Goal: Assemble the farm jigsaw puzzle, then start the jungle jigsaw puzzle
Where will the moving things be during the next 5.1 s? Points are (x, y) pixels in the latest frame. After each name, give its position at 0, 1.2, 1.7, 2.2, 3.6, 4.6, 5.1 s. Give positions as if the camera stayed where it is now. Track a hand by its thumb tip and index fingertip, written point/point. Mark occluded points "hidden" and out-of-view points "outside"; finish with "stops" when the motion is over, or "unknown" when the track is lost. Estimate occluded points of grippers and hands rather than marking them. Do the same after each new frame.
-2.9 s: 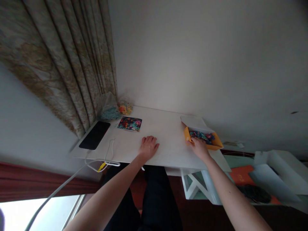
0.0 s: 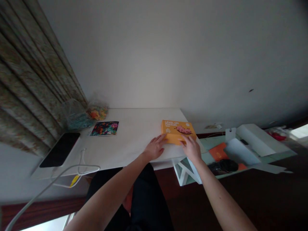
orange puzzle box: (178, 131) (173, 111) stops
clear plastic bag: (78, 116) (78, 116) (78, 116) (79, 119) (150, 131) (148, 135) (155, 130)
pile of farm puzzle pieces: (80, 122) (80, 122) (80, 122) (80, 122) (151, 133) (148, 136) (158, 131)
left hand: (162, 149)/(167, 141) (142, 145)/(144, 141) (102, 115)/(102, 109) (81, 102)/(73, 106) (138, 130)/(139, 131) (138, 143)/(143, 141) (131, 136)/(137, 136)
right hand: (181, 141)/(181, 135) (161, 132)/(163, 127) (160, 133)/(162, 130) (160, 133)/(162, 129) (162, 134)/(161, 130) (157, 138)/(157, 137) (168, 132)/(166, 133)

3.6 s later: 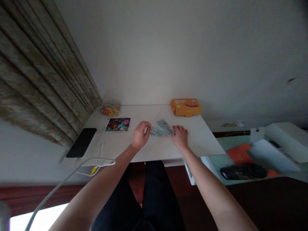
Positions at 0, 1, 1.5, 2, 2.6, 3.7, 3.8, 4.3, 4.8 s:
clear plastic bag: (161, 128) (158, 131) (166, 128) (156, 139) (157, 139) (156, 135) (154, 136) (155, 135) (157, 134)
pile of farm puzzle pieces: (162, 130) (159, 133) (169, 129) (156, 140) (155, 140) (153, 136) stops
left hand: (149, 127)/(150, 128) (150, 140)/(154, 138) (142, 133)/(148, 133) (141, 146)/(147, 146) (148, 149)/(150, 137) (149, 145)/(148, 133) stops
right hand: (173, 131)/(173, 127) (168, 135)/(168, 135) (180, 130)/(178, 131) (169, 144)/(170, 144) (163, 134)/(168, 141) (165, 124)/(166, 126) (165, 128)/(166, 130) (167, 126)/(168, 128) (169, 124)/(169, 126)

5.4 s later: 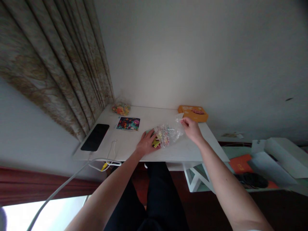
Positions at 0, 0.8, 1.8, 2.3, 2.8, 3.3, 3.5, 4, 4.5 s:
clear plastic bag: (169, 133) (178, 127) (193, 134) (193, 137) (192, 138) (200, 127) (194, 122) (148, 119) (117, 100)
right hand: (180, 120)/(180, 123) (188, 118)/(188, 121) (201, 132)/(203, 132) (198, 139)/(200, 138) (205, 138)/(205, 136) (218, 131)/(221, 130) (205, 132)/(209, 130) (174, 132)/(172, 133) (176, 134)/(174, 136)

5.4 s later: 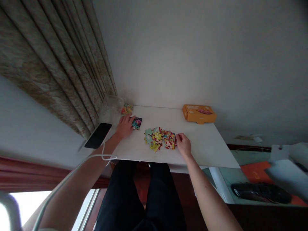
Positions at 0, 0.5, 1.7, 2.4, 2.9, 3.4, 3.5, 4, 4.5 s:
puzzle picture booklet: (134, 123) (132, 122) (157, 113) (156, 113) (155, 111) (155, 111) (155, 111) (166, 108) (158, 114)
left hand: (131, 126)/(135, 116) (129, 128)/(137, 120) (152, 114)/(151, 112) (157, 115)/(155, 111) (156, 113)/(155, 111) (144, 109)/(148, 108) (140, 108)/(145, 107) (152, 112)/(152, 106) (153, 111)/(153, 111)
right hand: (177, 134)/(176, 137) (177, 134)/(176, 137) (176, 129)/(177, 132) (160, 112)/(159, 109) (157, 115)/(156, 110) (165, 111)/(165, 110) (168, 110)/(168, 109) (169, 109)/(170, 107) (167, 112)/(171, 107)

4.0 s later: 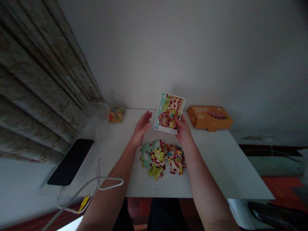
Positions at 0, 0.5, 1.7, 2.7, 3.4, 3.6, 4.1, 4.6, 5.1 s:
pile of farm puzzle pieces: (162, 158) (162, 158) (162, 158) (162, 158) (163, 148) (164, 139) (162, 119) (158, 118) (159, 118)
puzzle picture booklet: (169, 114) (159, 122) (130, 134) (124, 137) stops
left hand: (151, 123)/(150, 113) (152, 121)/(151, 119) (129, 135)/(129, 128) (138, 147)/(136, 140) (167, 158)/(164, 143) (167, 143)/(163, 130) (156, 121)/(155, 115) (157, 124)/(157, 117) (159, 124)/(157, 116)
right hand: (174, 116)/(174, 112) (171, 119)/(175, 112) (162, 125)/(162, 123) (178, 129)/(178, 130) (168, 154)/(168, 142) (170, 143)/(170, 133) (170, 122)/(173, 116) (168, 125)/(167, 118) (165, 124)/(165, 116)

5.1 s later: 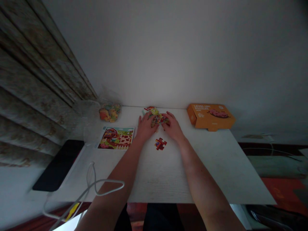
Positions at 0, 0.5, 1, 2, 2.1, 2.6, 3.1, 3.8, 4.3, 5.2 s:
striped multicolored puzzle piece: hidden hidden hidden hidden hidden (172, 118) (174, 116) (166, 119) (167, 119) (161, 132)
left hand: (156, 123)/(155, 115) (151, 120)/(150, 115) (152, 121)/(148, 115) (162, 132)/(158, 122) (162, 133)/(159, 123) (150, 123)/(148, 117) (161, 133)/(160, 130) (160, 140)/(154, 137) (162, 145)/(158, 136) (156, 141)/(154, 139)
right hand: (163, 123)/(162, 115) (172, 122)/(172, 116) (165, 121)/(166, 116) (172, 122)/(173, 118) (170, 122)/(169, 119) (168, 120)/(171, 113) (169, 117)/(174, 111) (166, 118)/(165, 120) (166, 119)/(166, 116) (163, 134)/(162, 132)

